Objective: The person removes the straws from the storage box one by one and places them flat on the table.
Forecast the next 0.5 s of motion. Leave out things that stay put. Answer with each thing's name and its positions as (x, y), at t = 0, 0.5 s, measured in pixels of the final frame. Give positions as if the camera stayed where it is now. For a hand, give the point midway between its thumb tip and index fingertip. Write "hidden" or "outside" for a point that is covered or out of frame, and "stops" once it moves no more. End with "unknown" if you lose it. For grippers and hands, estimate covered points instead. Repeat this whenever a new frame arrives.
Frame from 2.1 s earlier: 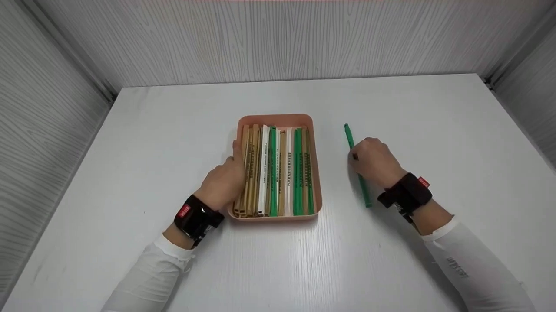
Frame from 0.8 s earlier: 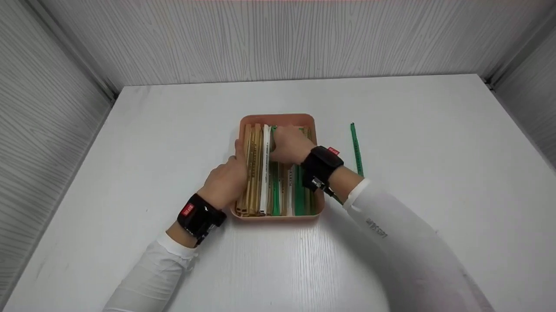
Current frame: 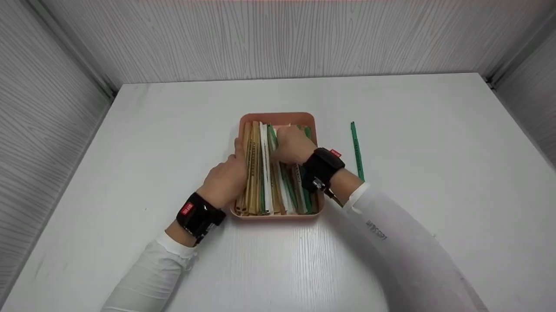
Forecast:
green wrapped straw: (282, 169) (280, 143)
right hand: (276, 149) (275, 122)

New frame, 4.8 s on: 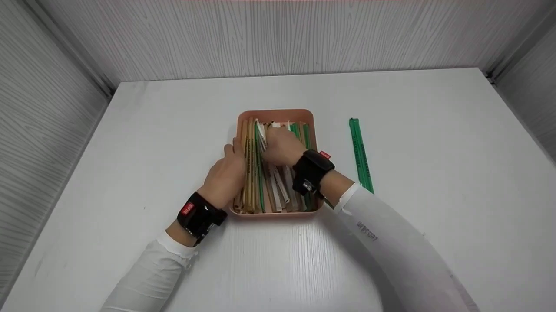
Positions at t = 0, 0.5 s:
white wrapped straw: (273, 163) (280, 152)

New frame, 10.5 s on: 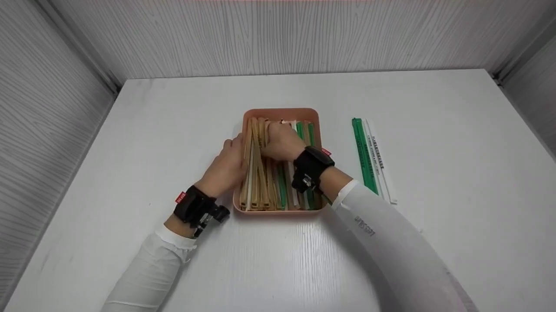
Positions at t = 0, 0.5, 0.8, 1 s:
brown paper-wrapped straw: (270, 165) (274, 157) (273, 150) hidden
right hand: (259, 141) (268, 141) (268, 134) unknown

